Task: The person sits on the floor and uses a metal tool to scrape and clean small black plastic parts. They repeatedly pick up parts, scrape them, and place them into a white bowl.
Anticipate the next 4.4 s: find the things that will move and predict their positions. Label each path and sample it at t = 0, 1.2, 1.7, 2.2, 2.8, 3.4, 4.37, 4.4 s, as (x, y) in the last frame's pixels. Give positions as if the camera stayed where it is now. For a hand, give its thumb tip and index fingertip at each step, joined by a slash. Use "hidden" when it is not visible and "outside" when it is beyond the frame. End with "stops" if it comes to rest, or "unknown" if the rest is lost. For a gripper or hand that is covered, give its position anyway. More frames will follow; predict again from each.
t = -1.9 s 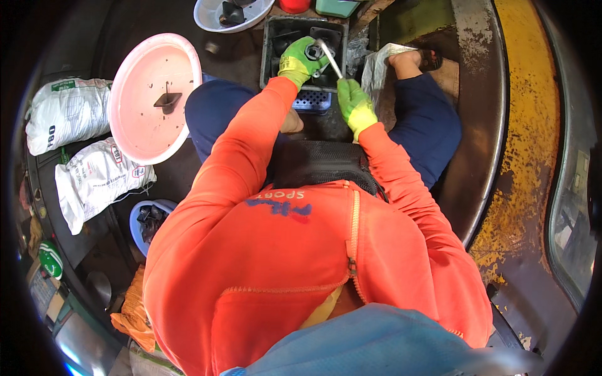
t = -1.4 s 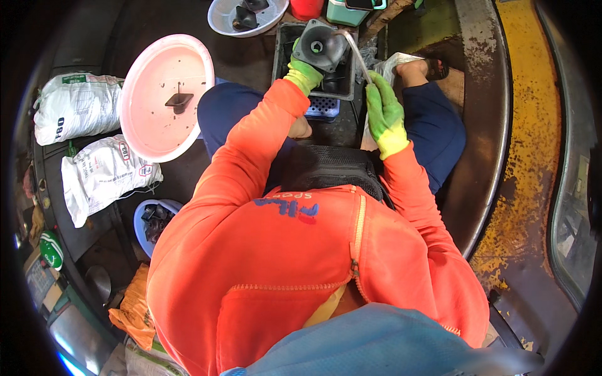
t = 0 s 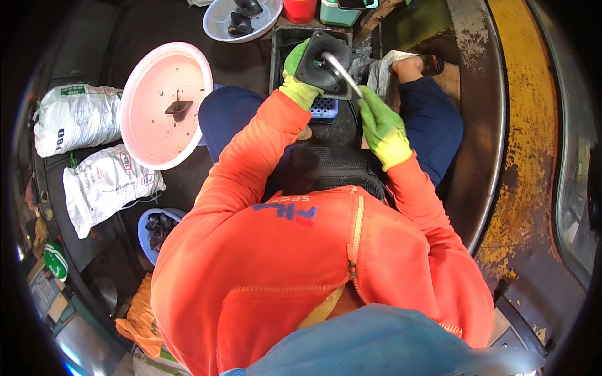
bent metal rod tool: (344, 74) (409, 57) (343, 80) (463, 94) (359, 70) (398, 67) (341, 75) (348, 70)
black plastic horn part: (325, 62) (317, 56) (326, 61) (318, 55) (323, 60) (322, 60) (305, 57) (300, 54)
left hand: (336, 59)/(333, 46) (342, 65)/(336, 42) (351, 60)/(345, 45) (340, 58)/(336, 41) (346, 62)/(344, 45) (335, 54)/(334, 44) (327, 55)/(329, 56) (319, 54)/(316, 50)
right hand: (365, 107)/(362, 86) (387, 107)/(386, 87) (359, 112)/(350, 106) (399, 125)/(394, 104) (378, 112)/(374, 95) (387, 125)/(375, 110) (359, 107)/(344, 107) (364, 104)/(349, 103)

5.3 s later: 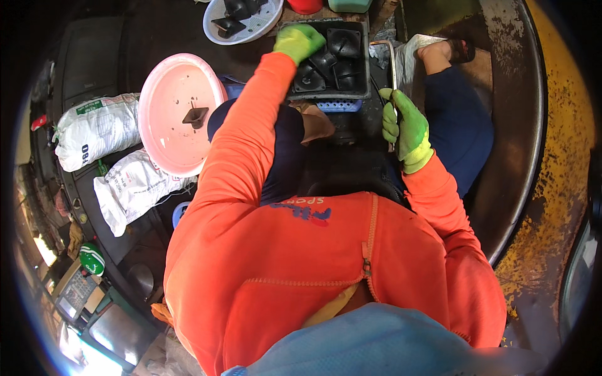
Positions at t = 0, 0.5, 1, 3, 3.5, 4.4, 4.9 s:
bent metal rod tool: (393, 80) (363, 65) (360, 55) (343, 76) (359, 80) (355, 80) (371, 73)
black plastic horn part: (321, 60) (328, 48) (328, 54) (317, 55) (316, 61) (330, 69) (319, 63)
left hand: (319, 42)/(309, 36) (339, 60)/(328, 37) (340, 61)/(326, 39) (345, 60)/(336, 39) (325, 55)/(325, 38) (341, 60)/(343, 46) (346, 56)/(341, 49)
right hand: (396, 94)/(380, 95) (378, 92)/(374, 83) (381, 93)/(378, 86) (371, 112)/(367, 87) (386, 127)/(386, 98) (376, 119)/(375, 95) (390, 126)/(387, 101)

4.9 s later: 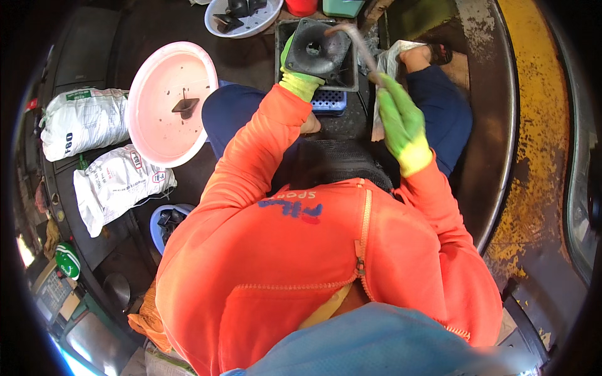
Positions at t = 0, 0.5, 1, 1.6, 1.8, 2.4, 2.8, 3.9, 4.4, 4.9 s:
bent metal rod tool: (366, 53) (390, 52) (353, 61) (394, 47) (344, 74) (343, 74) (342, 74) (352, 61) (354, 63) (340, 69)
black plastic horn part: (318, 48) (321, 49) (331, 46) (317, 47) (331, 55) (327, 55) (322, 55) (306, 48) (323, 44) (320, 52)
left hand: (343, 43)/(338, 38) (347, 48)/(337, 34) (348, 50)/(342, 29) (342, 47)/(335, 37) (347, 48)/(349, 42) (335, 41)/(336, 33) (331, 41)/(334, 31) (330, 36)/(330, 40) (355, 49)/(352, 43) (348, 47)/(345, 38)
right hand: (383, 98)/(379, 77) (390, 102)/(397, 76) (374, 94)/(371, 77) (396, 100)/(395, 77) (360, 106)/(356, 95) (364, 105)/(355, 98) (357, 100)/(341, 99) (365, 100)/(354, 97) (371, 95)/(364, 88) (361, 99)/(358, 79)

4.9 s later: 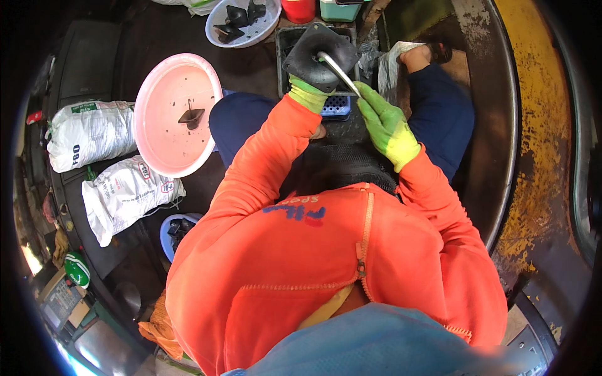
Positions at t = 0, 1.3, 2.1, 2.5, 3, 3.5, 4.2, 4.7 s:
bent metal rod tool: (340, 73) (348, 62) (316, 77) (308, 81) (307, 75) (279, 84) (330, 42) (450, 18)
black plastic horn part: (320, 58) (256, 23) hidden hidden hidden hidden hidden hidden
left hand: (347, 52)/(343, 43) (252, 23)/(255, 22) (295, 46)/(315, 44) (297, 54)/(315, 56) (301, 50)/(310, 49) (260, 58)/(273, 51) (323, 9)/(342, 11) (467, 21)/(472, 34)
right hand: (363, 102)/(359, 82) (361, 85)/(349, 83) unknown

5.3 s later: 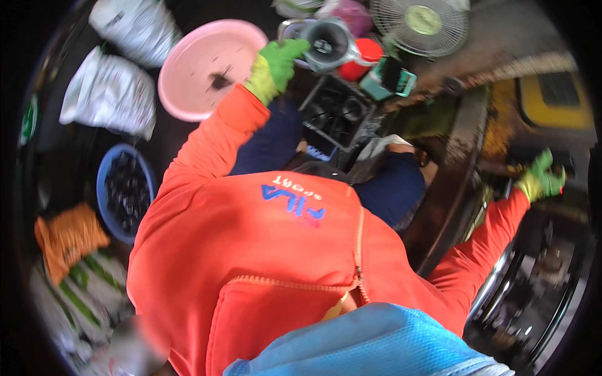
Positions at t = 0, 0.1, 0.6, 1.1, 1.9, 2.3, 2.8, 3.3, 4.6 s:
bent metal rod tool: (287, 47) (221, 56) (194, 88) (297, 79) (313, 138) (307, 134) (301, 135) stops
yellow sliding machine door with window: (546, 127) (543, 129) (540, 131) (549, 178) (533, 272) (537, 286) stops
black plastic horn part with sprue: (325, 43) (249, 51) (206, 97) (212, 98) stops
left hand: (293, 58)/(305, 43) (233, 68)/(236, 57) (197, 92)/(195, 95) (289, 45)/(299, 45) (325, 117)/(325, 124) (318, 114)/(319, 121) (311, 109)/(309, 117) stops
right hand: (547, 148)/(553, 155) (544, 147)/(546, 155) (534, 150)/(530, 146) (495, 203)/(508, 213) (505, 310)/(509, 314) (496, 316)/(501, 316) (496, 315)/(501, 316) (496, 314)/(501, 315) (496, 317)/(503, 324)

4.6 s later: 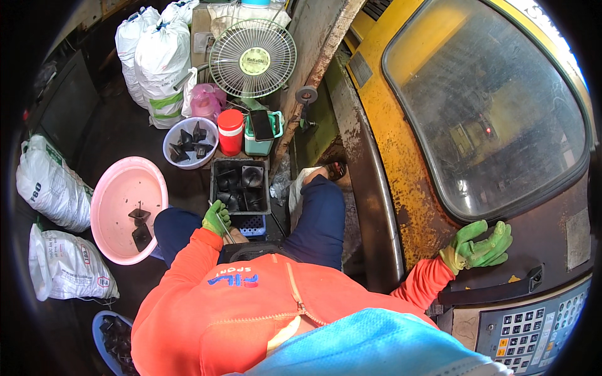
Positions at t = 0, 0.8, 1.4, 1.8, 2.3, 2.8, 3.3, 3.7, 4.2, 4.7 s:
bent metal rod tool: (223, 224) (221, 225) (241, 213) (265, 159) (270, 168) (270, 172) (243, 193) (234, 212) (234, 211) (237, 189)
left hand: (218, 199)/(221, 207) (217, 202)/(220, 208) (227, 194)/(236, 188) (249, 160)/(252, 147) (239, 211)/(225, 203) (237, 205)/(221, 200) (210, 201)/(212, 201) (223, 214)/(214, 196) (231, 207)/(220, 195) (230, 208)/(221, 193)
right hand: (491, 225)/(502, 222) (491, 225)/(502, 224) (449, 217)/(461, 211) (272, 180)/(268, 181) (275, 181)/(267, 184) (273, 186)/(268, 189) (253, 205)/(250, 211) (246, 221)/(249, 223) (246, 218)/(251, 222) (248, 212)/(248, 212)

